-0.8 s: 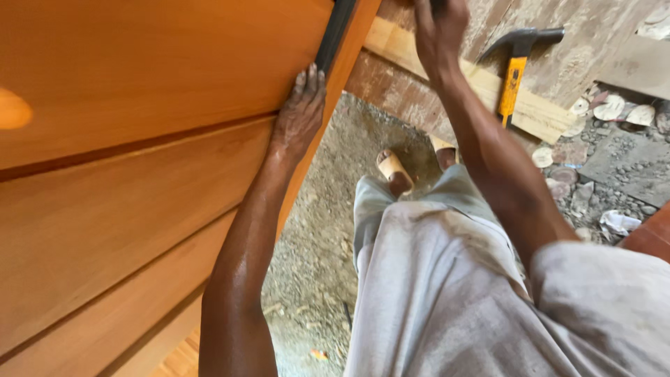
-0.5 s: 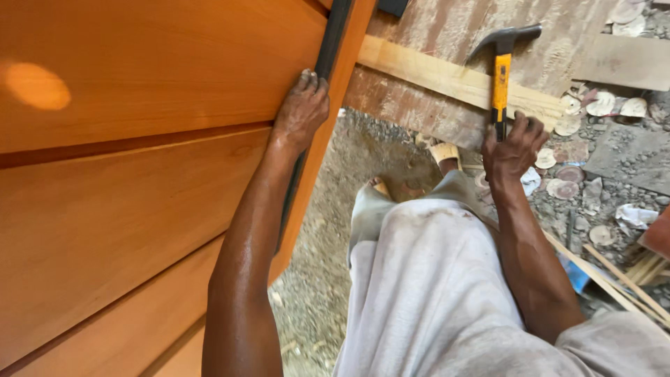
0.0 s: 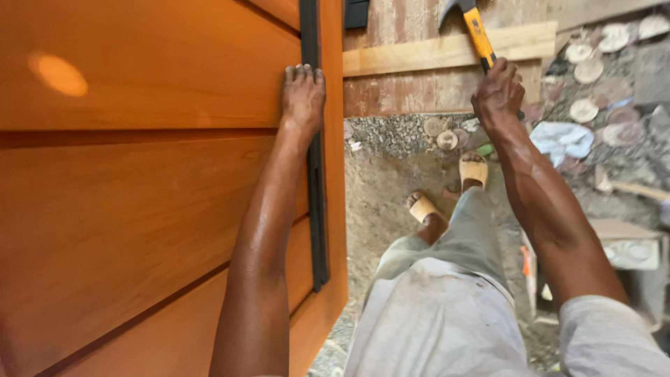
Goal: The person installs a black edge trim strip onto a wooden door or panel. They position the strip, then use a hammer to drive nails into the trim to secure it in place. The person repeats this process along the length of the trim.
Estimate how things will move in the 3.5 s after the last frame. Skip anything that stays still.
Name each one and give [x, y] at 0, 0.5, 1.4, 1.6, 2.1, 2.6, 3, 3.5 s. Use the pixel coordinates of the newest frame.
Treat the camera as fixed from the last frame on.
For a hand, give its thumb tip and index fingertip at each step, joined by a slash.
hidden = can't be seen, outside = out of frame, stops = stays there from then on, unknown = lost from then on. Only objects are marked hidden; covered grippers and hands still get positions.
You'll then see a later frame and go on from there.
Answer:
claw hammer with yellow and black handle: [479, 40] [409, 156] [345, 135] [336, 135] [335, 131] [340, 129] stops
left hand: [317, 95]/[316, 65] [288, 84]/[291, 48] [286, 61]/[288, 46] stops
right hand: [489, 80]/[501, 66] [400, 193]/[406, 185] [335, 169]/[349, 148] [326, 169]/[338, 148] [328, 168]/[336, 150] [328, 166]/[339, 148] [325, 163]/[332, 147] [329, 169]/[335, 154]

